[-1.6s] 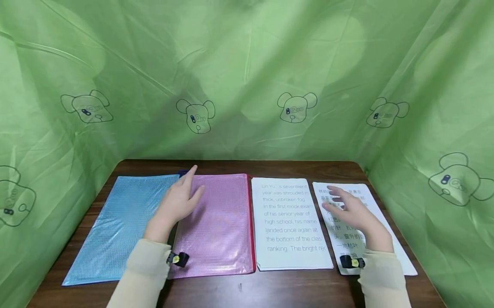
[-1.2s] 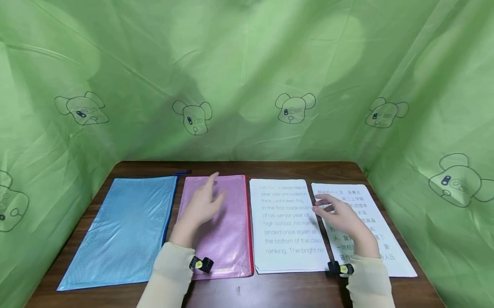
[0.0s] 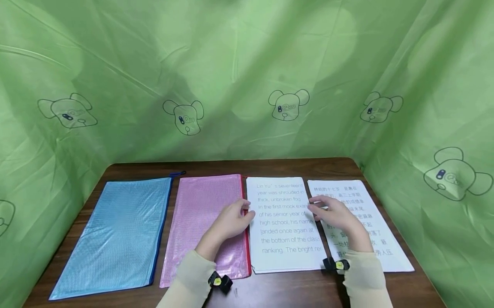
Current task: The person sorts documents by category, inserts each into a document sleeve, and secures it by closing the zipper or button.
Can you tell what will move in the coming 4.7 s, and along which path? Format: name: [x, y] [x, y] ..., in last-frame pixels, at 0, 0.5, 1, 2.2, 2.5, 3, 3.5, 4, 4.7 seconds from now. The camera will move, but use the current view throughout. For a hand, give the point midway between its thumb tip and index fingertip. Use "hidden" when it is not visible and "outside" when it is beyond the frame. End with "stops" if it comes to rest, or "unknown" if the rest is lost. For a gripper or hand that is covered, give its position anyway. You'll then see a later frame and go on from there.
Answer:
paper stack with English text: [283, 222] [283, 222] [284, 221] [276, 194] [278, 193] [288, 195] [294, 199] [298, 205] [297, 207]
left hand: [251, 209] [254, 208] [255, 210] [242, 187] [243, 190] [240, 194] [243, 210] [243, 214] [241, 209]
right hand: [309, 206] [307, 206] [306, 206] [299, 187] [303, 185] [312, 186] [317, 188] [318, 195] [318, 196]

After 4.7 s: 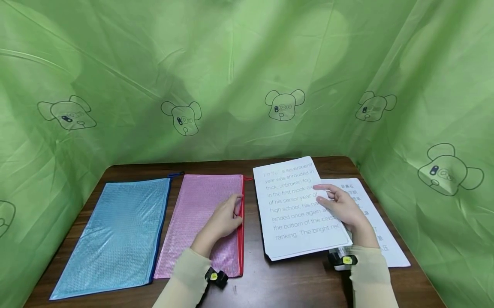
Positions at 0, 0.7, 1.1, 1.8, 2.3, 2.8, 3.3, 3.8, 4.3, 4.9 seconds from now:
paper stack with English text: [295, 205] [295, 210] [291, 213] [282, 211] [279, 209] [276, 207] [270, 207] [260, 207] [252, 210] [239, 213]
pink mesh zipper pouch: [207, 224] [212, 219] [212, 220] [214, 220] stops
right hand: [315, 194] [313, 195] [308, 196] [300, 195] [297, 194] [294, 193] [289, 193] [279, 195] [267, 200] [265, 199]

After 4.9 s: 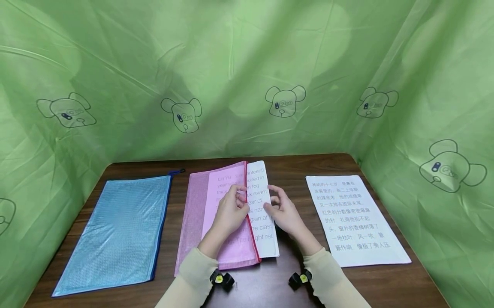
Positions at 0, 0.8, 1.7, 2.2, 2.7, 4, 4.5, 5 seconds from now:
paper stack with English text: [240, 210] [238, 210] [229, 215] [229, 217] [228, 220] [222, 226] stops
pink mesh zipper pouch: [218, 216] [217, 216] [225, 218] [228, 219] [228, 222] [221, 226] stops
left hand: [245, 199] [244, 199] [253, 202] [257, 203] [256, 204] [235, 191] [233, 175] [239, 174]
right hand: [265, 197] [267, 198] [258, 204] [257, 207] [256, 209] [269, 187] [260, 177] [256, 177]

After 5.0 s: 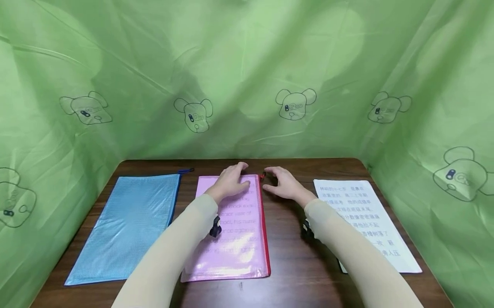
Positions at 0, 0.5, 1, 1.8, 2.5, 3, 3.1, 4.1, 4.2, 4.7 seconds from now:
right hand: [264, 178] [261, 178] [260, 182] [261, 177] [263, 178] [259, 190] [259, 190] [260, 198] [260, 200] [260, 208]

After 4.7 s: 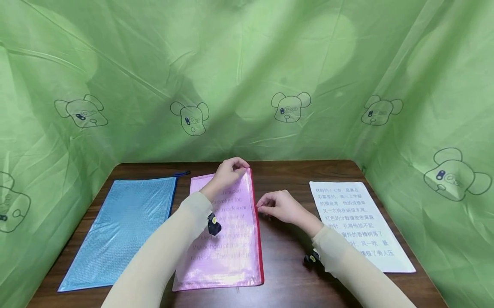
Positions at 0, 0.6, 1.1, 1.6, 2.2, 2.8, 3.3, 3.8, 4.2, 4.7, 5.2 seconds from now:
paper stack with English text: [220, 228] [220, 228] [220, 225] [218, 222] [218, 215] [215, 208] [214, 207] [217, 207] [217, 209] [219, 211] [221, 216]
pink mesh zipper pouch: [220, 228] [220, 228] [220, 225] [218, 222] [218, 216] [215, 208] [214, 207] [217, 207] [217, 209] [219, 211] [221, 217]
left hand: [245, 168] [244, 168] [242, 165] [237, 160] [232, 153] [218, 145] [215, 143] [222, 144] [233, 147] [242, 156] [247, 161]
right hand: [257, 210] [258, 218] [258, 222] [258, 228] [260, 230] [267, 238] [270, 243] [276, 226] [307, 196] [356, 193] [373, 202]

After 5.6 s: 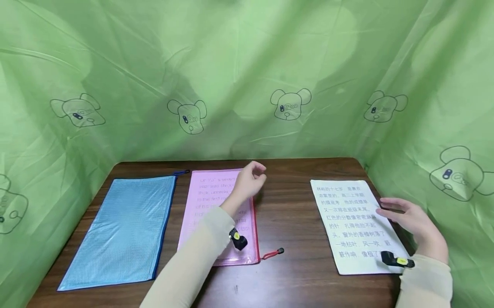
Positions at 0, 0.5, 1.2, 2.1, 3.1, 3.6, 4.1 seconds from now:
paper stack with Chinese text: [356, 225] [355, 225] [351, 225] [341, 222] [334, 209] [331, 201] [318, 192]
left hand: [264, 173] [293, 197] [308, 217] [312, 219] [306, 208] [300, 203] [288, 192]
right hand: [382, 206] [382, 210] [377, 212] [362, 214] [361, 198] [362, 193] [348, 183]

